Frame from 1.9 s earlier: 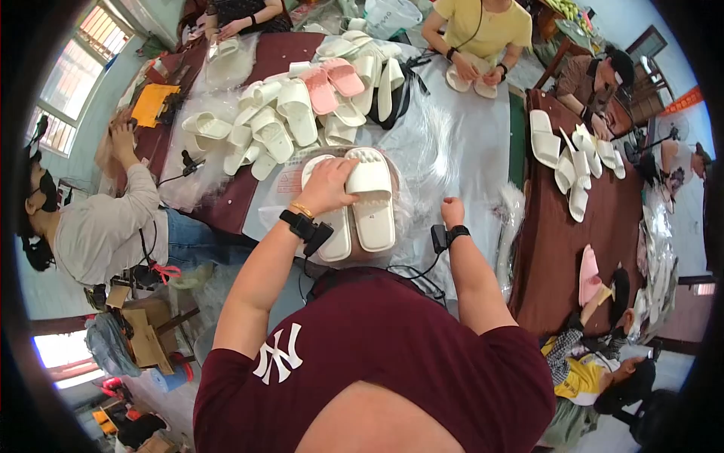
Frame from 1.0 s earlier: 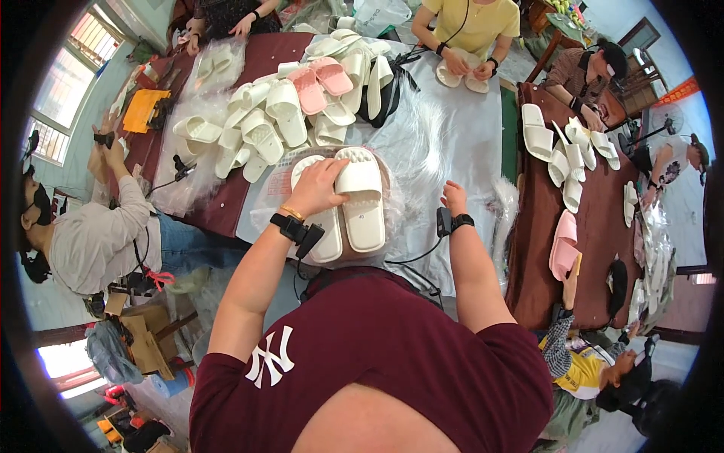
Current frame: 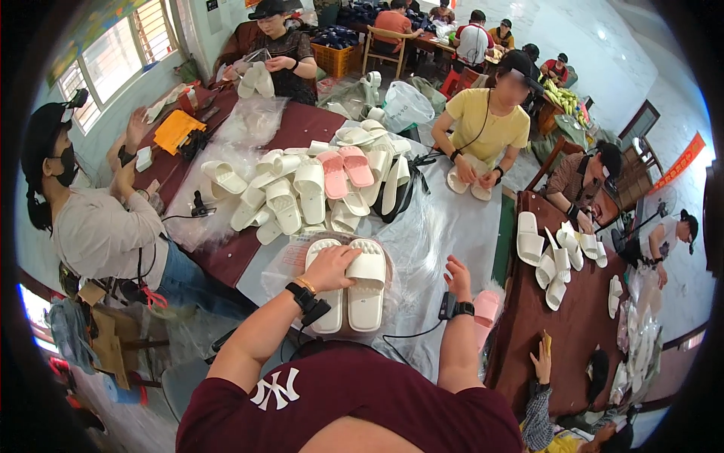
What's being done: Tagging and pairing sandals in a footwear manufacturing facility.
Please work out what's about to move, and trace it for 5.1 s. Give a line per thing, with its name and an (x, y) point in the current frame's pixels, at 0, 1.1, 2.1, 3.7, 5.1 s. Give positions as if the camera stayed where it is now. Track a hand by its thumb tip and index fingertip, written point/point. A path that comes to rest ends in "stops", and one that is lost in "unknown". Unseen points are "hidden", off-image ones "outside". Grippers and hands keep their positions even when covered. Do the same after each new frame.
left hand: (353, 283)/(359, 251) (350, 274)/(351, 271) (333, 353)/(332, 346) (310, 248)/(304, 253) (347, 243)/(346, 243)
right hand: (450, 262)/(448, 255) (394, 280)/(389, 273) (370, 332)/(362, 332) (386, 244)/(392, 236) (368, 237)/(366, 234)

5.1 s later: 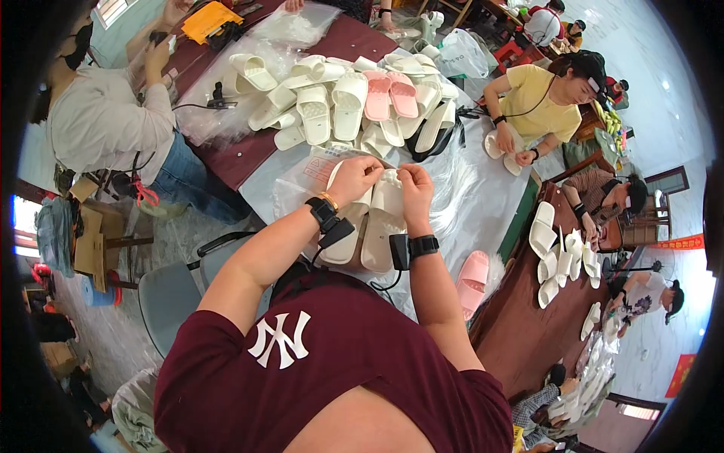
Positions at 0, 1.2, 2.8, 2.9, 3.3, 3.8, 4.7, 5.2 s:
left hand: (381, 171)/(379, 170) (382, 171)/(380, 170) (381, 175)/(377, 173) (381, 175)/(377, 173) (378, 175)/(374, 174) (376, 175)/(373, 175) (377, 187)/(376, 181) (379, 183)/(371, 175)
right hand: (403, 171)/(401, 167) (399, 173)/(397, 169) (386, 177)/(386, 173) (386, 177)/(385, 173) (384, 178)/(385, 177) (383, 178)/(383, 176) (381, 182)/(380, 183) (398, 180)/(397, 176)

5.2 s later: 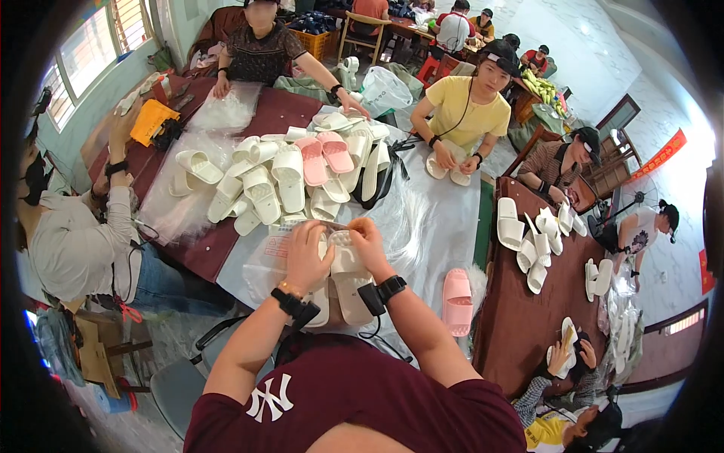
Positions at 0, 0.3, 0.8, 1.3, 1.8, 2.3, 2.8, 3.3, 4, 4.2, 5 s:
pair of white slide sandals: (334, 281) (329, 275) (310, 259) (299, 181) (316, 190) stops
pink slide sandal: (457, 301) (457, 301) (457, 301) (457, 301) (459, 294) (407, 236) (343, 271) (349, 253) (318, 272) (318, 278) (322, 280)
pink slide sandal: hidden hidden hidden hidden hidden (396, 244) (342, 283) (350, 265) (352, 267) stops
left hand: (331, 244)/(322, 239) (329, 283)/(314, 278) (308, 254)/(307, 248) (293, 191)/(285, 171) (309, 279)/(309, 266) (324, 256)/(326, 242) (299, 270)/(305, 260) (294, 254)/(301, 247) (310, 231)/(305, 216) (335, 260)/(325, 229) (337, 270)/(341, 230)
right hand: (352, 233)/(349, 229) (363, 244)/(365, 234) (369, 247)/(365, 236) (391, 250)/(387, 245) (450, 306)/(454, 305) (421, 269)/(415, 266) (360, 273)/(380, 247) (371, 256)/(395, 229) (351, 258)/(345, 232) (353, 261)/(351, 233) (410, 277)/(410, 271)

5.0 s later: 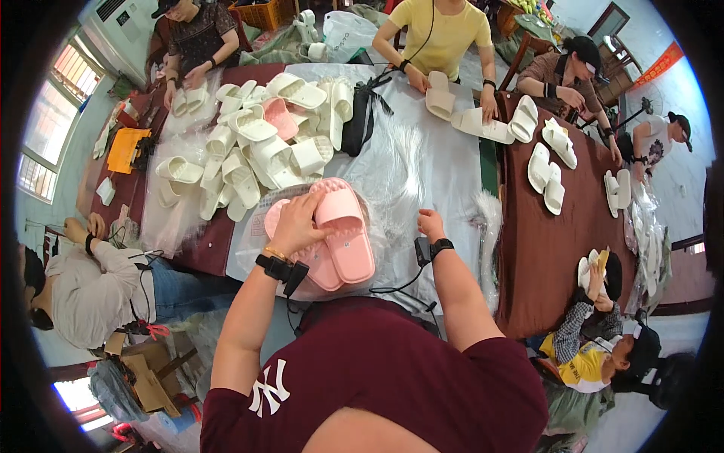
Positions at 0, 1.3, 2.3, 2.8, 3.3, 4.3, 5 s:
pink slide sandal: (344, 230) (342, 232) (341, 235) (341, 234) (334, 236) stops
left hand: (329, 231)/(322, 188) (329, 232)/(320, 195) (331, 234)/(323, 198) (331, 235)/(324, 198) (332, 228)/(317, 192) (312, 290)/(308, 301) (303, 265)/(297, 265)
right hand: (418, 217)/(417, 210) (427, 214)/(425, 215) (443, 204)/(442, 204) (443, 196)/(441, 198) (387, 211)/(386, 208) (353, 294)/(354, 292) (348, 241)/(346, 236)

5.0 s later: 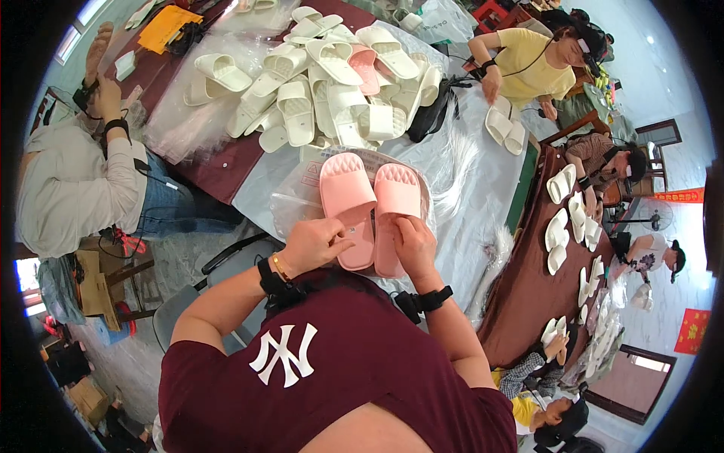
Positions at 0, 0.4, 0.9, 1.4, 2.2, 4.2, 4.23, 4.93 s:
left hand: (350, 237)/(339, 234) (328, 158)/(315, 167) (328, 149)/(324, 145) (389, 147)/(390, 149) (384, 168)/(384, 166) stops
right hand: (398, 228)/(398, 223) (424, 199)/(426, 192) (418, 174)/(422, 168) (400, 166)/(400, 161) (396, 167)/(396, 161) (390, 171)/(391, 169) stops

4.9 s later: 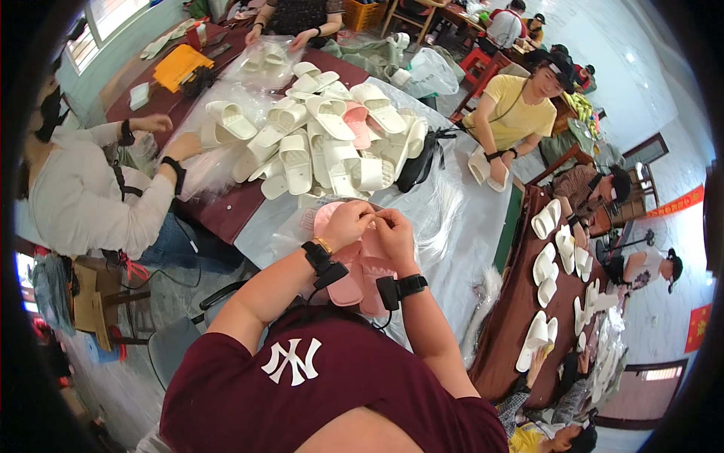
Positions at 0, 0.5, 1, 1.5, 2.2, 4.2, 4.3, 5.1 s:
pink slide sandal: (340, 260) (340, 260) (340, 260) (341, 249) (331, 223) (269, 155) stops
pink slide sandal: (377, 266) (377, 266) (377, 266) (380, 262) (356, 259) (288, 186) stops
second pair of white slide sandals: (536, 342) (536, 342) (536, 342) (536, 342) (536, 342) (523, 304) (527, 308) (496, 264)
left hand: (371, 216)/(371, 215) (375, 220)/(375, 217) (375, 221)/(373, 217) (355, 257)/(350, 248) (336, 240)/(336, 237) (359, 251)/(365, 225) (360, 251)/(366, 225) (370, 255)/(375, 225)
right hand: (376, 218)/(377, 217) (381, 219)/(380, 219) (384, 221)/(385, 219) (413, 228)/(413, 222) (416, 233)/(409, 230) (518, 303)/(519, 305) (520, 307)/(518, 308) (498, 289)/(502, 279)

